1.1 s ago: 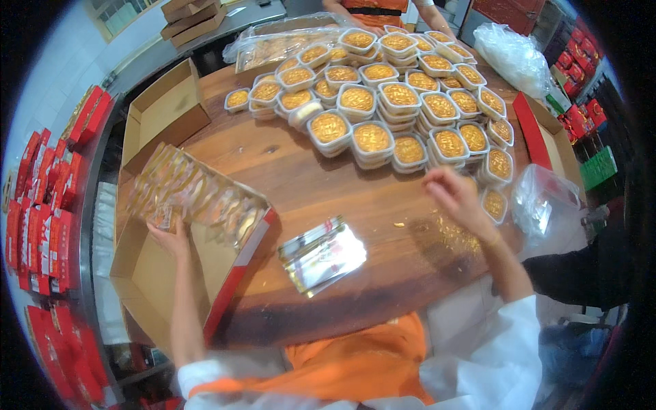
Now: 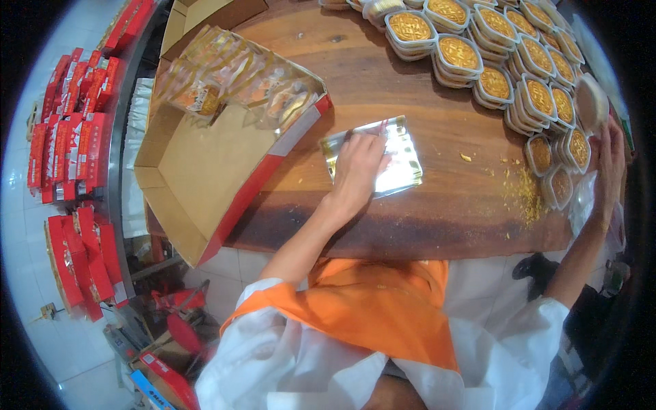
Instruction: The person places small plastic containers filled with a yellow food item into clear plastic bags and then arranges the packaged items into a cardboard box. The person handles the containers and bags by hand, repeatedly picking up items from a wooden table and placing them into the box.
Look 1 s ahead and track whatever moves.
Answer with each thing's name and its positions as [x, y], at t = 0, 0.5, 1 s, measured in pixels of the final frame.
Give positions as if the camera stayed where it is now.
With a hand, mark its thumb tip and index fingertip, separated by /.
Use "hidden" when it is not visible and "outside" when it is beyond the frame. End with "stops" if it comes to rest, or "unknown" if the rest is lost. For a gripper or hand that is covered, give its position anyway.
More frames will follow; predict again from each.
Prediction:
small plastic container with yellow mooncake: [591, 102] [455, 133] [411, 152]
right hand: [602, 131]/[602, 117] [484, 146]/[476, 143] [436, 155]/[432, 154]

